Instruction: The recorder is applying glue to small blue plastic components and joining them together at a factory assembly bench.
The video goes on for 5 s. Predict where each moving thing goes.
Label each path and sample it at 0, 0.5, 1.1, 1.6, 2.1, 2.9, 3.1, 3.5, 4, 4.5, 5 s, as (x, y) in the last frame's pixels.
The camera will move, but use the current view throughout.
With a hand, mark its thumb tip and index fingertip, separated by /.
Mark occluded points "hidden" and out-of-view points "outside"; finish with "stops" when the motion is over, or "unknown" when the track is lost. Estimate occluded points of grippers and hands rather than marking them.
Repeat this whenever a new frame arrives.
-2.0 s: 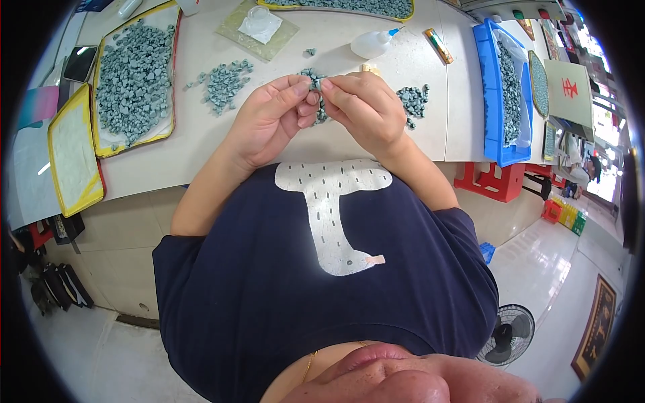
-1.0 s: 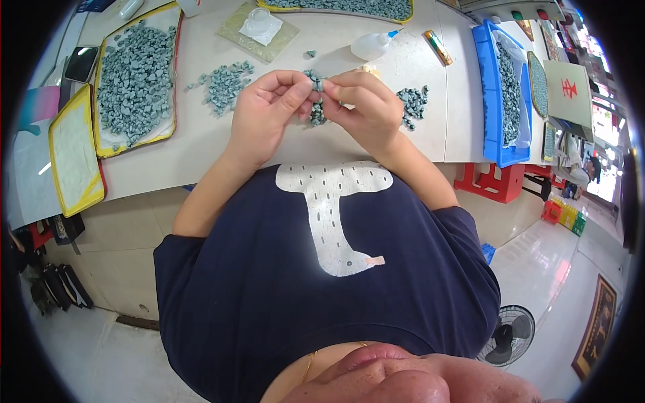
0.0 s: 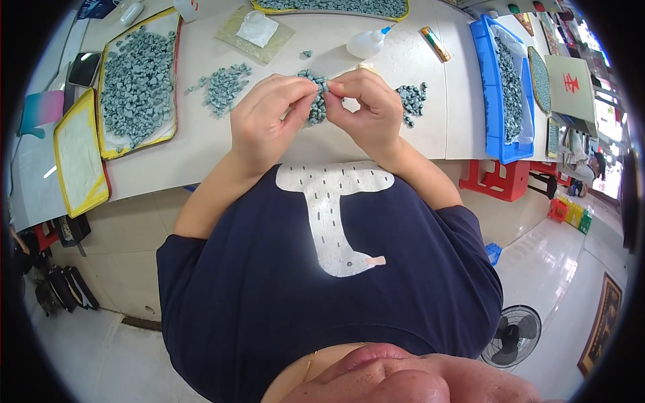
white glue bottle with blue nozzle: (366, 43) (366, 43) (366, 43) (366, 43) (366, 43) (366, 43) (366, 43) (366, 43) (366, 43) (366, 43) (368, 72)
left hand: (310, 95)/(312, 87) (295, 89)/(294, 82) (274, 123)/(277, 83) (387, 205)/(413, 168) (427, 262)/(460, 242) (445, 313)/(470, 301) (454, 310)/(480, 298) (360, 247)/(393, 231) (254, 136)/(263, 80) (239, 151)/(244, 129) (211, 146)/(209, 137)
right hand: (326, 97)/(331, 91) (387, 80)/(385, 69) (433, 77)/(434, 61) (481, 150)/(482, 143) (504, 213)/(508, 210) (510, 263)/(514, 262) (517, 250)/(522, 249) (518, 176)/(521, 174) (464, 109)/(466, 102) (449, 94)/(448, 78) (364, 82)/(373, 58)

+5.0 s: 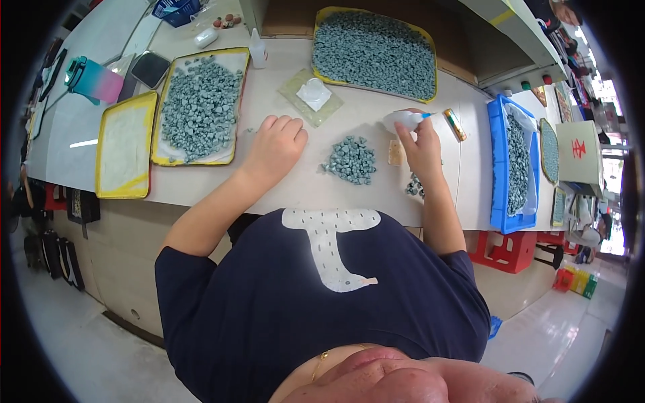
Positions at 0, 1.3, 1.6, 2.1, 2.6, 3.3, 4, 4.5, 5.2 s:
white glue bottle with blue nozzle: (402, 121) (389, 146) (385, 146) (406, 131) (383, 120) (376, 119) stops
small blue plastic component: hidden (327, 126) (327, 131) (329, 129) (341, 135) (337, 135) stops
left hand: (299, 143)/(299, 137) (322, 118)/(327, 128) (322, 121)/(328, 131) (325, 122)/(329, 131) (337, 126)/(341, 135) (333, 127)/(336, 137) (327, 122)/(332, 132) (326, 125)/(331, 133) (327, 130)/(328, 131)
right hand: (394, 127)/(402, 113) (370, 144)/(374, 123) (368, 143)/(370, 125) (382, 132)/(387, 116) (383, 128)/(391, 111) (406, 134)/(406, 129) (343, 132)/(343, 127) (338, 136)/(338, 132) (336, 137)/(339, 132)

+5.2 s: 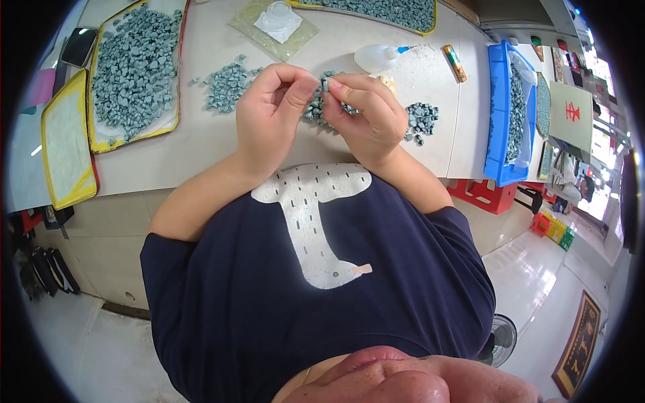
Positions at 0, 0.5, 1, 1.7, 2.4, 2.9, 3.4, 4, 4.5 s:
white glue bottle with blue nozzle: (376, 57) (376, 57) (376, 57) (402, 78) (395, 92) (401, 95) (395, 62) stops
small blue plastic cap piece: (326, 85) (340, 88) hidden hidden hidden hidden hidden hidden hidden
small blue plastic component: hidden hidden hidden (323, 80) (310, 91) (308, 96) (325, 98) (324, 101) (324, 103)
small blue plastic cap piece: hidden hidden hidden hidden hidden hidden hidden (413, 108) (396, 113)
left hand: (310, 81)/(310, 82) (326, 96)/(322, 86) (262, 61)/(257, 54) (314, 82)/(314, 79) (299, 90)/(303, 88) (299, 91)/(302, 90) (315, 97)/(317, 95) stops
right hand: (325, 92)/(334, 85) (339, 96)/(347, 89) (416, 73)/(423, 61) (385, 86)/(399, 58) (398, 96)/(402, 75) (405, 93)/(414, 74) (390, 68)/(402, 51) (417, 113)/(416, 102) (398, 115)/(401, 105)

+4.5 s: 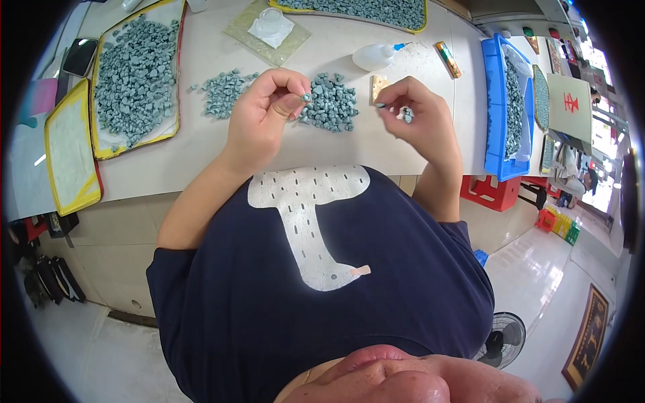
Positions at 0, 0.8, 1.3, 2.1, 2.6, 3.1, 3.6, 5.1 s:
small blue plastic component: (306, 98) (303, 93) (298, 86) (306, 91) (309, 92) (312, 97) (315, 93) hidden
small blue plastic cap piece: (381, 105) (313, 92) (310, 93) (311, 90) (313, 91) (315, 96) (320, 92) hidden
left hand: (298, 95)/(300, 93) (292, 93)/(295, 88) (287, 92)/(290, 80) (296, 101)/(294, 89) (294, 100)/(296, 89) (300, 111)/(305, 99) (303, 99)/(306, 90) (256, 80)/(256, 72)
right hand: (383, 107)/(385, 96) (317, 96)/(312, 85) (318, 100)/(312, 88) (320, 97)/(320, 90) (315, 104)/(321, 95) (319, 105)/(323, 98) (321, 104)/(324, 93) (366, 64)/(382, 51)

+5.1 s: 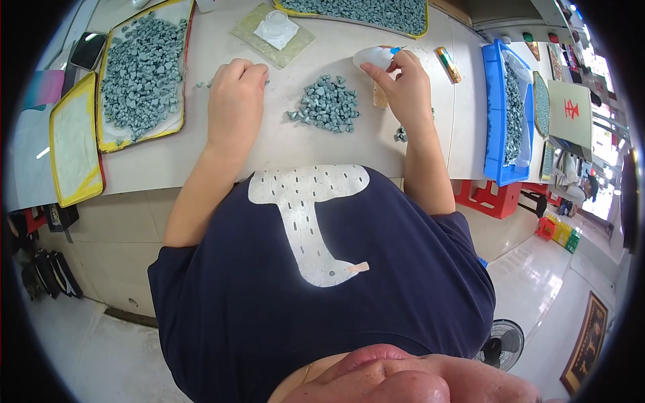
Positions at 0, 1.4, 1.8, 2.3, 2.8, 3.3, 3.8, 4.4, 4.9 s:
white glue bottle with blue nozzle: (374, 58) (363, 78) (401, 53) (380, 59) stops
small blue plastic component: hidden (292, 83) (302, 80) (314, 90) stops
small blue plastic cap piece: hidden hidden hidden hidden (375, 97) (321, 92) (323, 87) (318, 85) (318, 90)
left hand: (263, 78)/(262, 71) (286, 83)/(297, 82) (291, 81)/(303, 80) (301, 92)/(310, 85) (303, 93)/(311, 88) (298, 89)/(308, 81) (302, 92)/(310, 84) (300, 91)/(308, 83) (303, 100)/(305, 86)
right hand: (367, 66)/(382, 55) (370, 86)/(363, 61) (387, 63)/(402, 45) (410, 92)/(414, 81) (385, 100)/(386, 94) (330, 97)/(326, 82) (330, 95)/(324, 79) (327, 94)/(327, 84) (324, 97)/(327, 90)

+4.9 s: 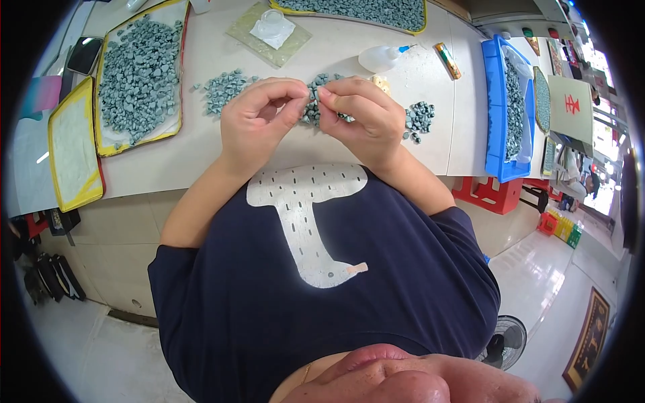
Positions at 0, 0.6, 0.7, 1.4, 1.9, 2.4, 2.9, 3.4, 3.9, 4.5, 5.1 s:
white glue bottle with blue nozzle: (380, 58) (380, 58) (380, 58) (380, 58) (383, 55) (373, 75) (367, 80) (365, 80) (390, 56) (374, 60) (374, 60)
small blue plastic component: hidden hidden hidden hidden hidden (286, 83) (291, 84) (291, 84) (298, 82) (299, 85) (302, 89)
left hand: (300, 104)/(302, 90) (298, 101)/(300, 92) (300, 102)/(302, 93) (287, 90)/(284, 80) (269, 90)/(268, 76) (272, 79)/(291, 78) (278, 81)/(296, 79) (279, 82)/(297, 79) (285, 83)/(300, 77) (284, 84)/(295, 80) (290, 89)/(303, 83)
right hand: (321, 100)/(325, 94) (317, 104)/(318, 92) (318, 102)/(319, 92) (371, 99)/(378, 93) (367, 63)/(394, 45) (366, 88)/(375, 59) (368, 90)/(368, 64) (369, 89)/(366, 67) (381, 64)/(396, 43) (417, 104)/(418, 97) (387, 93)/(381, 81)

